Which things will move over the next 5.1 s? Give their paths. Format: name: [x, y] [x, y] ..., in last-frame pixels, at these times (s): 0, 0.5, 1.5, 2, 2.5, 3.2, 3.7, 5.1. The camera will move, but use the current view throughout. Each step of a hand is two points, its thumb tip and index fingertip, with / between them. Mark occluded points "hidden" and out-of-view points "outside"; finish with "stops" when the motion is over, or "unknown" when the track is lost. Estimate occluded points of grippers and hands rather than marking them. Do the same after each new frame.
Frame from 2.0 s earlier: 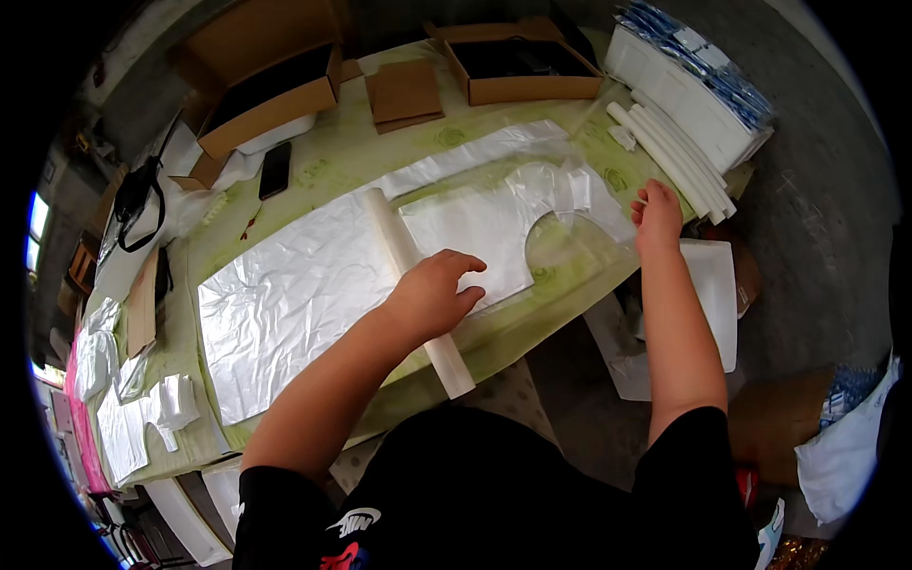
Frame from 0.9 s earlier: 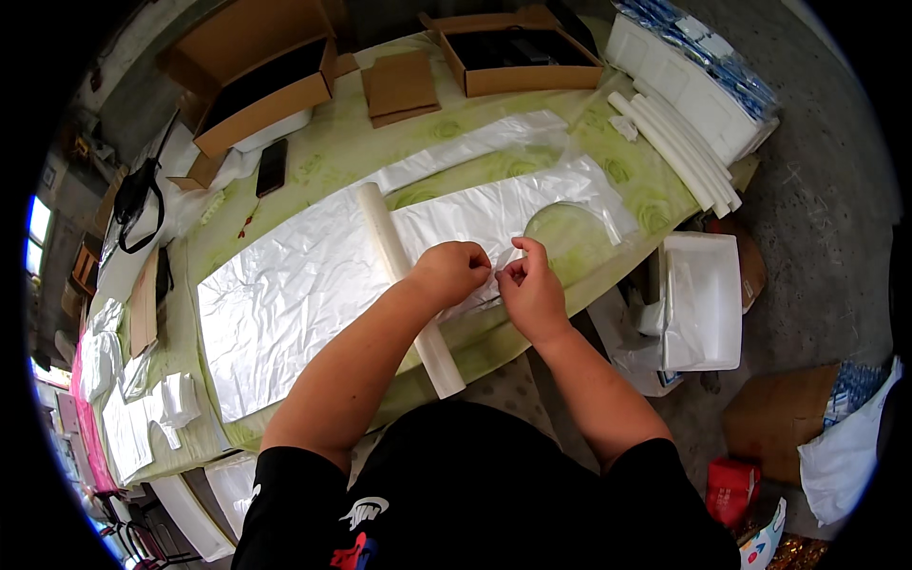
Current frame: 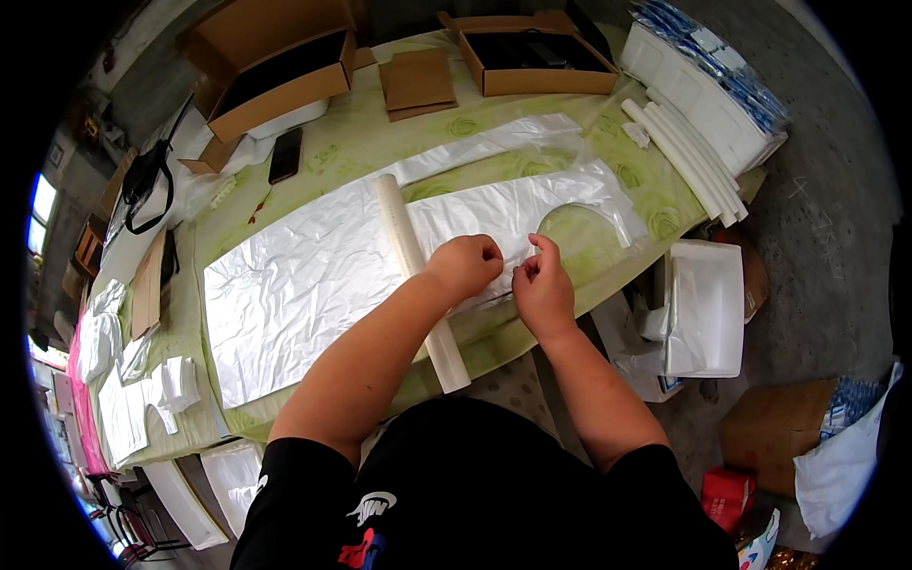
cream plastic tube: [420, 282] [420, 282] [420, 282] [420, 282] [401, 287] [340, 309] [332, 313] [224, 343]
white plastic apron: [370, 262] [370, 260] [356, 276] [316, 287] [301, 298] [280, 302] [272, 308] [224, 331]
left hand: [496, 265]/[492, 263] [471, 250]/[465, 247] [325, 223]/[312, 206] [370, 267]/[353, 231] [394, 298]/[393, 248] [368, 327]/[360, 292] [313, 324]/[301, 304] [256, 353]/[226, 326]
right hand: [518, 270]/[532, 239] [503, 279]/[499, 257] [532, 205]/[543, 166] [549, 197]/[555, 172] [417, 344]/[404, 325] [382, 252]/[392, 214] [345, 364]/[328, 338] [362, 428]/[351, 424]

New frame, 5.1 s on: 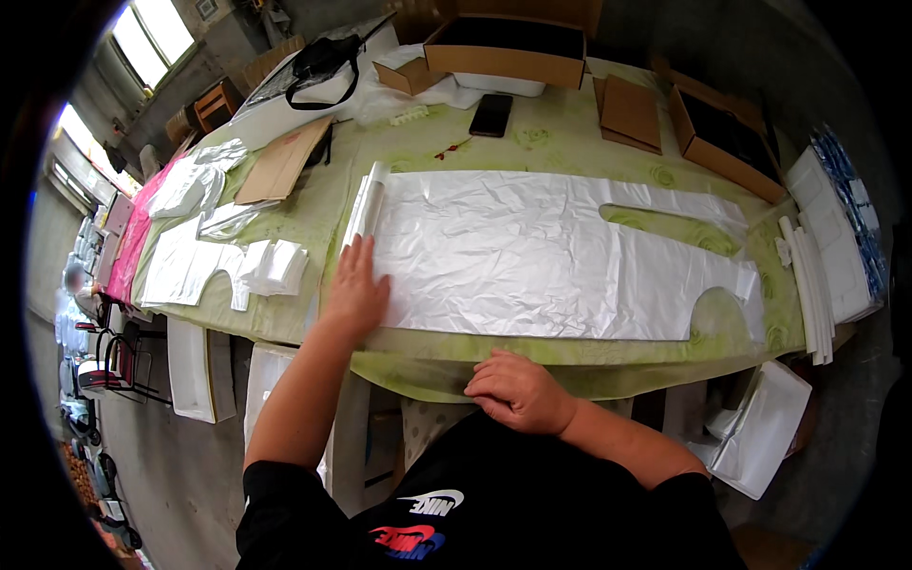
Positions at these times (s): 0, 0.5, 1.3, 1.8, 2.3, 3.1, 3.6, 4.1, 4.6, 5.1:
cream plastic tube: [359, 254] [371, 264] [549, 314] [559, 322] [609, 404] [580, 310] [585, 291] [638, 258] stops
white plastic apron: [362, 242] [370, 251] [540, 293] [548, 297] [547, 298] [556, 318] [563, 316] [564, 309] [563, 313] [559, 276]
left hand: [385, 280]/[365, 238] [381, 254]/[353, 222] [504, 219]/[484, 196] [506, 212]/[499, 214] [506, 223]/[498, 215] [540, 385]/[581, 346] [544, 373]/[585, 361] [544, 368]/[576, 322] [544, 349]/[559, 304] [551, 318]/[536, 256]
right hand: [480, 402]/[474, 394] [489, 390]/[482, 364] [563, 393]/[564, 339] [572, 399]/[585, 336] [634, 510]/[647, 455] [640, 369]/[642, 325] [641, 337]/[639, 297] [596, 371]/[577, 338] [581, 349]/[572, 334] [570, 287]/[577, 294]

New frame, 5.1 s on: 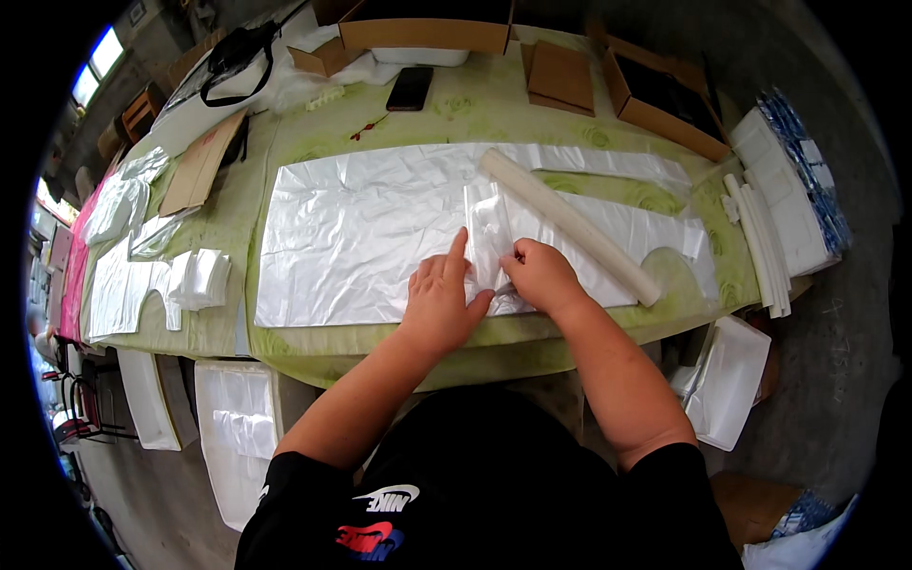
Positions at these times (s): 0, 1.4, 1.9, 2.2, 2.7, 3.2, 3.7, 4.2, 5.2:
cream plastic tube: [573, 224] [573, 224] [573, 224] [573, 224] [573, 224] [573, 224] [573, 224] [573, 224] [530, 250]
white plastic apron: [489, 249] [523, 273] [528, 274] [524, 267] [471, 368] [441, 367] [192, 274] [204, 276] [200, 276]
left hand: [485, 294]/[462, 231] [497, 280]/[486, 282] [517, 296]/[531, 255] [516, 315]/[525, 277] [470, 345]/[487, 345] [430, 361]/[422, 352] [190, 268]/[197, 253] [219, 278]/[222, 267] [616, 298]/[616, 275]
right hand: [503, 260]/[511, 266] [535, 295]/[543, 297] [536, 290]/[546, 266] [534, 279]/[544, 248] [487, 355]/[489, 319] [465, 347]/[464, 324] [464, 352]/[459, 332] [585, 295]/[586, 279] [555, 329]/[572, 293]

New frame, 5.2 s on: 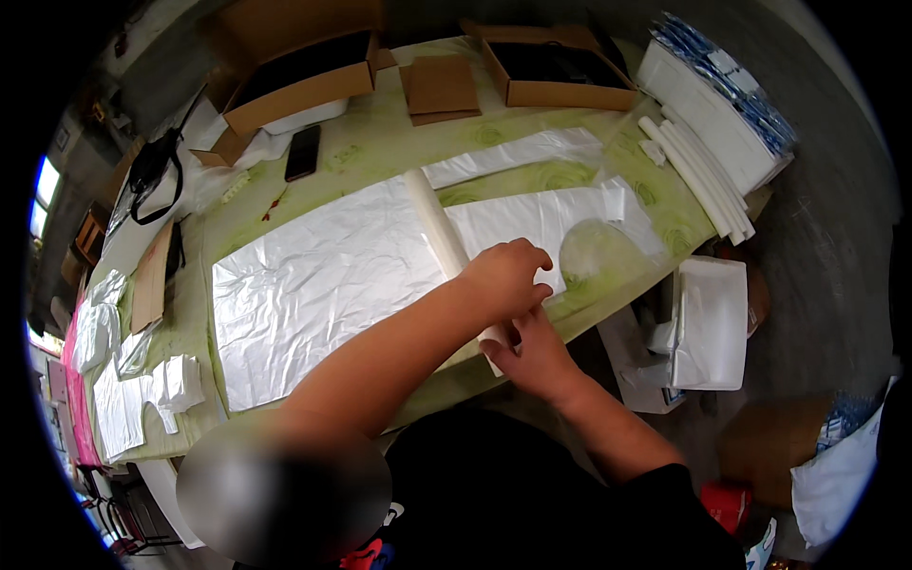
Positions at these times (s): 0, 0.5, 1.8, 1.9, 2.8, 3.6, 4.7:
cream plastic tube: [456, 268] [442, 279] [442, 279] [439, 280] [385, 307] [398, 303] [333, 314]
white plastic apron: [406, 264] [388, 269] [351, 290] [352, 290] [328, 306] [330, 303] [296, 301]
left hand: [543, 291]/[539, 267] [520, 267]/[515, 262] [419, 303]/[410, 269] [421, 306]/[411, 270] [380, 343]/[377, 313] [380, 337]/[378, 310] [316, 332]/[318, 307]
right hand: [488, 342]/[496, 301] [540, 333]/[542, 313] [481, 338]/[475, 309] [462, 366]/[452, 334] [417, 203]/[435, 174] [415, 240]/[413, 196] [310, 420]/[304, 418]

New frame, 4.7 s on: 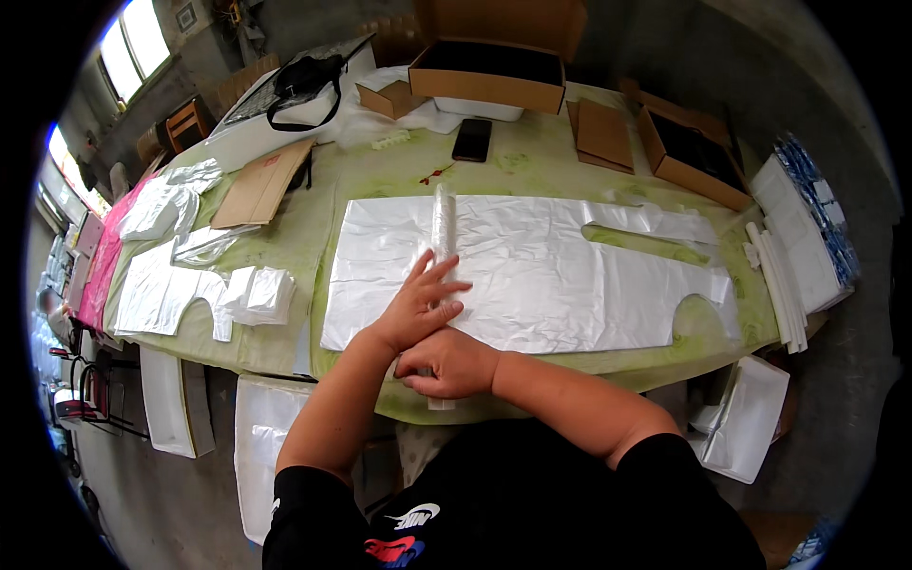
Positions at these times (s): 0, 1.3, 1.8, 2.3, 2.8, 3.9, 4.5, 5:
cream plastic tube: [443, 296] [344, 281] [503, 296] [521, 285] [555, 313] [602, 406] [637, 378] [604, 267]
white plastic apron: [399, 271] [353, 255] [501, 271] [522, 274] [553, 296] [553, 314] [563, 302] [563, 320]
left hand: [450, 305]/[460, 283] [360, 271]/[333, 232] [516, 286]/[471, 241] [548, 290]/[512, 262] [542, 254]/[525, 221] [521, 241]/[505, 238] [563, 389]/[582, 326] [535, 373]/[575, 348]
right hand: [416, 385]/[409, 380] [496, 414]/[488, 403] [512, 384]/[526, 320] [539, 378]/[565, 313] [566, 384]/[576, 335] [636, 510]/[642, 466] [658, 451]/[671, 416] [647, 320]/[651, 289]

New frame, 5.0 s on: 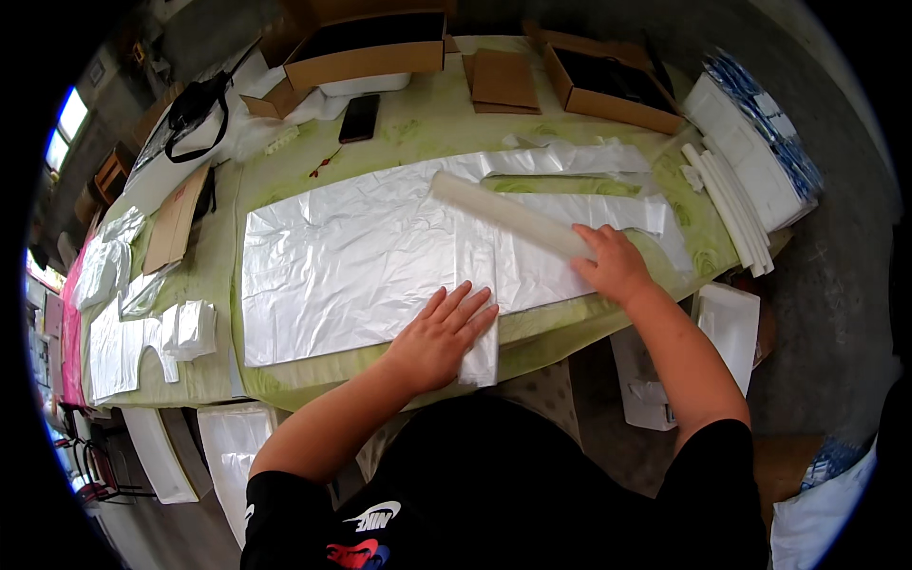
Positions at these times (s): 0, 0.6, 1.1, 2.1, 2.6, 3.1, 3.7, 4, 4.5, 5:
cream plastic tube: [516, 218] [525, 210] [573, 202] stops
white plastic apron: [476, 285] [484, 288] [484, 289] [486, 280] [485, 259] [484, 245] [494, 304] [503, 279] stops
left hand: [458, 347]/[495, 313] [459, 354]/[485, 300] [465, 352]/[490, 301] [471, 344]/[477, 304] [470, 295]/[457, 238] [506, 301]/[489, 238] [467, 344]/[494, 309] [475, 301]/[476, 296] [491, 302]/[500, 262] [486, 380]/[485, 347]
right hand: [576, 266]/[575, 232] [557, 275]/[552, 235] [536, 326]/[513, 298] [508, 322]/[502, 310] [493, 253]/[503, 264] [494, 253]/[501, 246] [523, 341]/[515, 311] [513, 303]/[520, 298] [512, 300]/[521, 291] [507, 296]/[516, 270]

